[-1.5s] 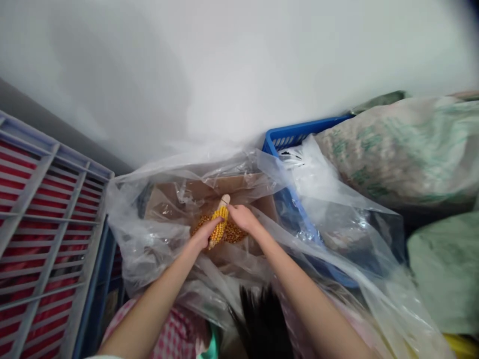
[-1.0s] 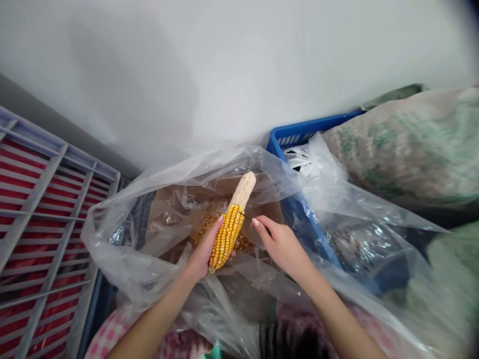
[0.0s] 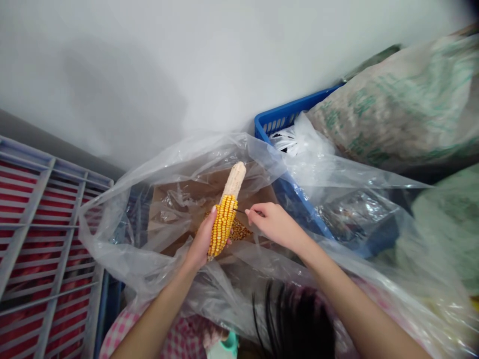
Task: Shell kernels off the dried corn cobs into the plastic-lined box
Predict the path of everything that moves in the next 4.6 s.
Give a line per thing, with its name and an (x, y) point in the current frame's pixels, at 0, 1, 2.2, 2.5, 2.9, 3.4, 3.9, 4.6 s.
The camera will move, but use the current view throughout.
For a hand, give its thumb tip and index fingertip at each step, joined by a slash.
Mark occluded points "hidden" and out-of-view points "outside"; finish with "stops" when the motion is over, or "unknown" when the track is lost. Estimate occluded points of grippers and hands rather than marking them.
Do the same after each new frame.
partly shelled corn cob: (226, 211) (222, 227) (223, 211) (227, 209) (226, 219) (226, 219) (229, 211) (231, 214)
left hand: (216, 208)/(229, 215) (217, 220)/(229, 233) (218, 209)/(222, 218) (223, 215)/(220, 225) (224, 217)/(226, 225) (217, 214)/(232, 225) (224, 215)/(221, 226) (226, 217)/(226, 226)
right hand: (247, 211)/(252, 227) (237, 221)/(238, 224) (242, 208)/(247, 223) (241, 212)/(247, 225) (238, 216)/(241, 223) (242, 208)/(248, 219) (241, 209)/(245, 223) (243, 209)/(249, 222)

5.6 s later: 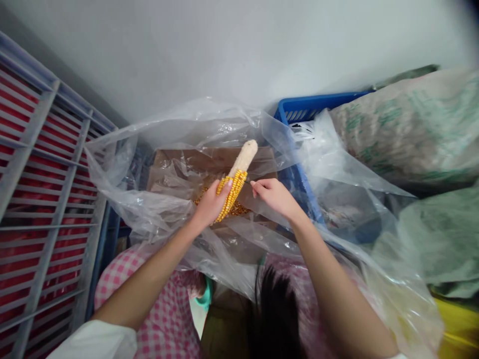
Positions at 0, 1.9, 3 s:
partly shelled corn cob: (237, 181) (242, 202) (238, 202)
left hand: (232, 182)/(232, 190) (238, 197)/(243, 205) (232, 193)/(244, 205)
right hand: (251, 183)/(255, 199) (240, 183)/(241, 191) unknown

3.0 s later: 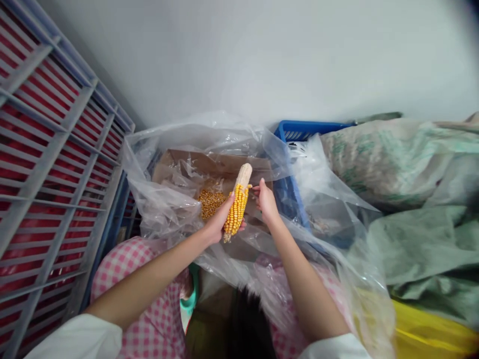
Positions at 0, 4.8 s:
partly shelled corn cob: (238, 203) (213, 211)

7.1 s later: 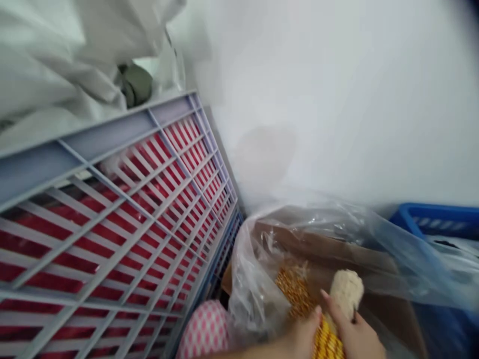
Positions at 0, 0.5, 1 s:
partly shelled corn cob: (335, 321) (345, 316) (343, 339)
right hand: (323, 293)/(330, 312) (335, 288)/(332, 296) (339, 285)/(334, 292)

